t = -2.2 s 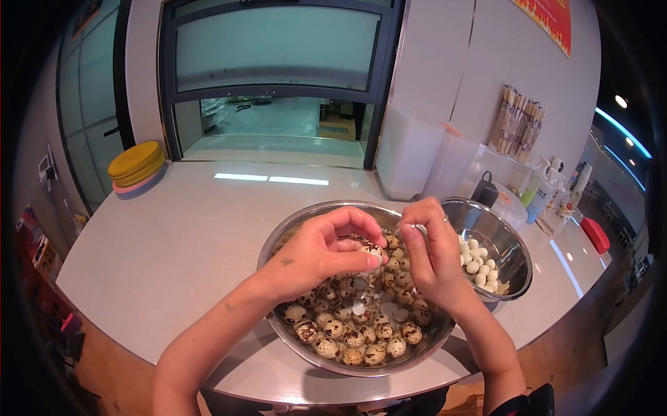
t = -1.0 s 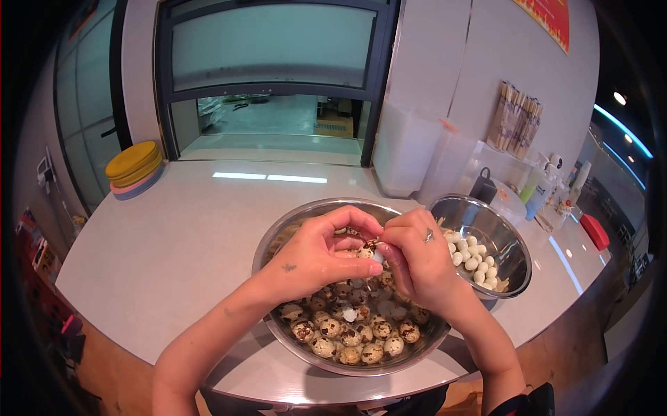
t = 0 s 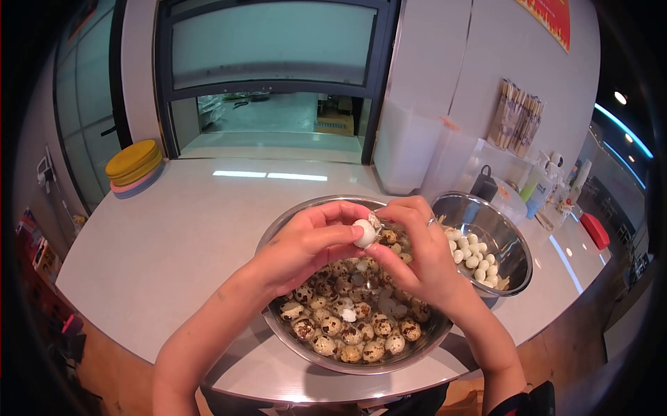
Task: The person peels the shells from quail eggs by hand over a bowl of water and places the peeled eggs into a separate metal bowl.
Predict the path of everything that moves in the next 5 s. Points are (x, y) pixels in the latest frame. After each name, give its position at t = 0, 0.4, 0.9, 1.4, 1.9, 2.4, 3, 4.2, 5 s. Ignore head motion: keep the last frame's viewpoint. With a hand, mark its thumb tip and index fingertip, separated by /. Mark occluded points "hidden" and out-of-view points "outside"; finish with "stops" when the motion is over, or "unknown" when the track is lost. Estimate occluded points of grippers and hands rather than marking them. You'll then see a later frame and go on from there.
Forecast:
quail egg: (364, 233) (356, 246) (360, 256) (348, 239) (358, 244) (360, 254) (362, 264) hidden hidden
left hand: (360, 230)/(369, 214) (369, 248)/(373, 229) (367, 248)/(378, 247) (352, 227)/(359, 224) (368, 233)/(373, 226) (392, 280)/(399, 273) (387, 253)/(371, 269) (358, 274)/(354, 267) (377, 232)/(369, 235)
right hand: (375, 242)/(386, 216) (371, 264)/(375, 248) (388, 240)/(398, 230) (398, 224)/(404, 212) (395, 226)/(400, 223) (383, 232)/(390, 226) (396, 278)/(391, 274) (403, 295)/(399, 285) (376, 283)/(369, 265)

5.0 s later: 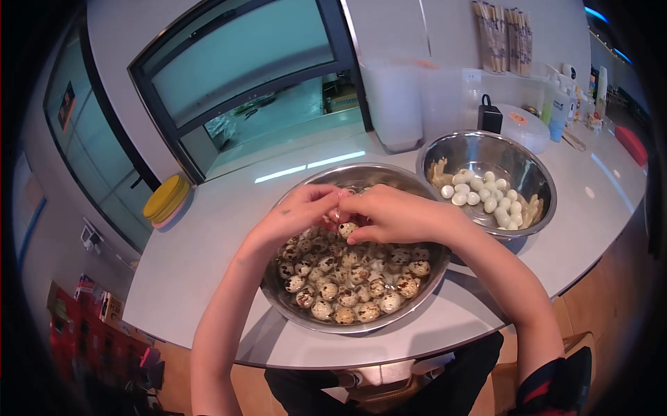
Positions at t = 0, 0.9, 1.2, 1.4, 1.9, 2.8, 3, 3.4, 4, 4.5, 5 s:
quail egg: (348, 230) (341, 218) (339, 220) (341, 220) (340, 221) (329, 211) (330, 211) (330, 204) (329, 198) (330, 201) (328, 196)
left hand: (346, 196)/(350, 200) (337, 224)/(343, 221) (334, 218)/(339, 238) (336, 221)/(340, 238) (329, 215)/(338, 236) (328, 219)/(326, 206) (331, 220)/(324, 208) (329, 210)/(334, 200) (323, 207)/(328, 188) (325, 213)/(322, 190) (318, 202)/(319, 190)
right hand: (356, 245)/(349, 228) (347, 229)/(335, 206) (347, 234)/(334, 209) (342, 235)/(329, 208) (339, 229)/(323, 209) (339, 220)/(329, 207) (341, 221)/(332, 210) (345, 208)/(338, 200) (340, 218)/(337, 202) (340, 211)/(332, 199) (337, 204)/(334, 188)

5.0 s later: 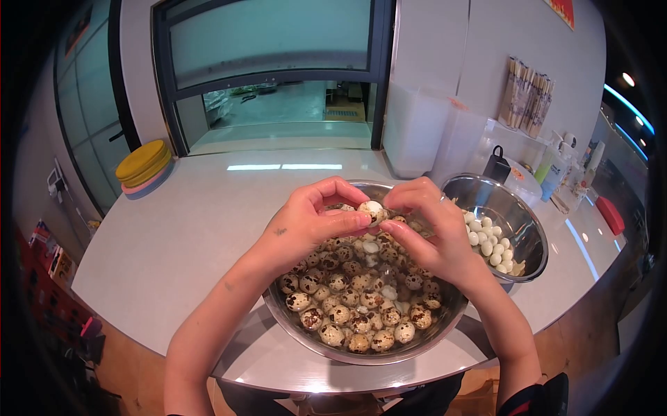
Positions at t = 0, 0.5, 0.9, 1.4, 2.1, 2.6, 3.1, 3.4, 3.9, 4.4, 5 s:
quail egg: (371, 213) (365, 204) (376, 216) (377, 232) (372, 237) (366, 238) (325, 289) (336, 291) hidden hidden (474, 208)
left hand: (367, 219)/(363, 205) (359, 203)/(358, 195) (373, 215)/(379, 201) (379, 241)/(377, 216) (381, 231)/(389, 234) (374, 230)/(383, 239) (373, 239)/(377, 217) (336, 300)/(340, 285) (356, 291)/(342, 284) (360, 264)/(356, 257) (483, 200)/(472, 198)
right hand: (387, 226)/(391, 209) (388, 235)/(388, 223) (385, 227)/(394, 209) (389, 226)/(391, 217) (395, 220)/(399, 214) (404, 212)/(409, 205) (405, 206)/(411, 201) (387, 228)/(393, 220) (390, 217)/(396, 211) (394, 213)/(396, 211) (410, 286)/(407, 275)

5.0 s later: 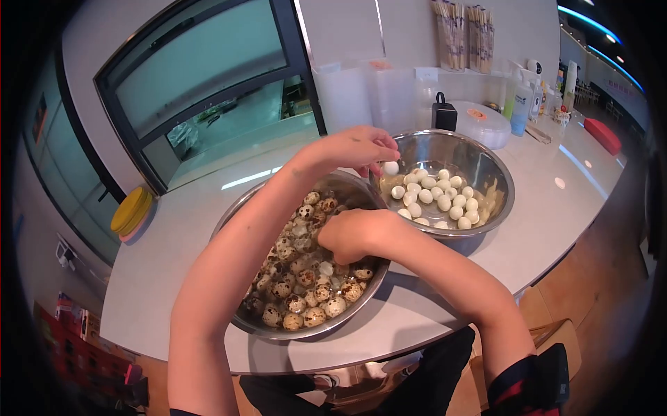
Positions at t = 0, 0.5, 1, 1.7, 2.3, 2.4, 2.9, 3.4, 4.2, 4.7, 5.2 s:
quail egg: hidden (278, 203) (273, 211) (272, 207) (266, 206) (268, 207) (263, 203) (265, 202) (262, 221) stops
left hand: (398, 156)/(393, 157) (262, 197)/(287, 196) (272, 218)/(280, 206) (273, 220)/(278, 196) (274, 222)/(269, 195) (275, 223)/(269, 199) (261, 211)/(265, 194) (263, 216)/(268, 190) (261, 216)/(262, 204) (255, 200)/(262, 196) (265, 207)/(272, 198)
right hand: (346, 261)/(345, 250) (282, 208)/(279, 192) (284, 210)/(282, 203) (290, 193)/(291, 185) (282, 211)/(272, 201) (283, 214)/(275, 204) (283, 213)/(273, 204) (276, 208)/(277, 191) (274, 216)/(264, 203) (277, 212)/(270, 200) (269, 233)/(252, 213)

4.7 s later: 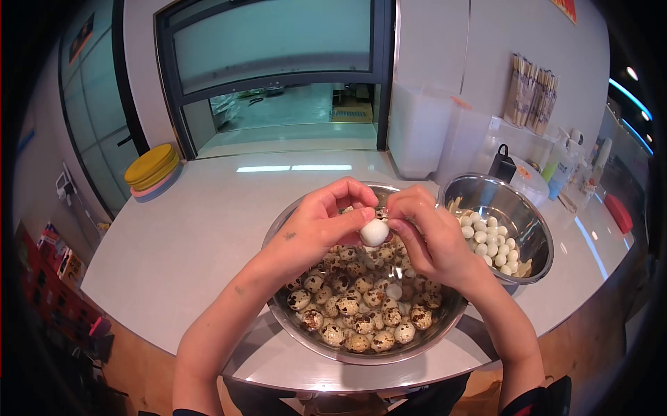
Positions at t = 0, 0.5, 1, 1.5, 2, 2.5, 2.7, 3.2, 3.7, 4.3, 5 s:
quail egg: (374, 232) (371, 235) (395, 238) (409, 246) (422, 254) hidden hidden hidden hidden hidden hidden
left hand: (371, 209)/(374, 205) (369, 217)/(375, 209) (350, 219)/(351, 207) (354, 243)/(349, 230) (355, 253)/(351, 243) (362, 258)/(356, 253) (359, 260)/(355, 254) (371, 228)/(362, 240) (368, 217)/(372, 230) (372, 236)/(379, 229) (371, 239)/(385, 223)
right hand: (390, 228)/(394, 215) (375, 248)/(368, 223) (382, 255)/(386, 236) (414, 281)/(404, 267) (419, 275)/(415, 259) (440, 220)/(438, 207) (402, 238)/(397, 232) (363, 247)/(370, 217) (385, 228)/(383, 216) (390, 217)/(393, 209) (387, 223)/(390, 216)

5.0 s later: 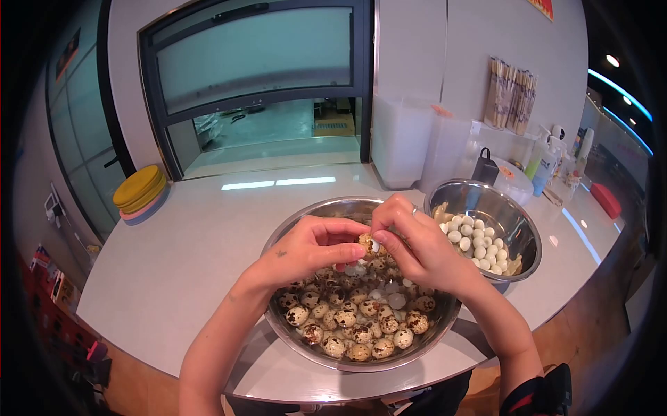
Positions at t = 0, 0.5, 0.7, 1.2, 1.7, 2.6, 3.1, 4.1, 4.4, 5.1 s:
quail egg: (369, 244) (361, 227) (363, 229) (356, 218) (363, 227) (362, 223) (364, 232) (362, 230) (364, 230) (369, 240)
left hand: (363, 253)/(375, 236) (356, 237)/(366, 212) (359, 238)/(368, 219) (348, 215)/(363, 213) (367, 235)/(370, 217) (362, 238)/(366, 211) (371, 241)/(366, 222) (364, 241)/(369, 215) (365, 241)/(370, 217) (368, 256)/(371, 226)
right hand: (377, 237)/(380, 229) (380, 239)/(377, 220) (378, 243)/(377, 230) (376, 245)/(380, 237) (376, 237)/(381, 222) (388, 222)/(391, 212) (380, 237)/(381, 224) (384, 236)/(384, 224) (384, 232)/(389, 225) (382, 237)/(382, 214)

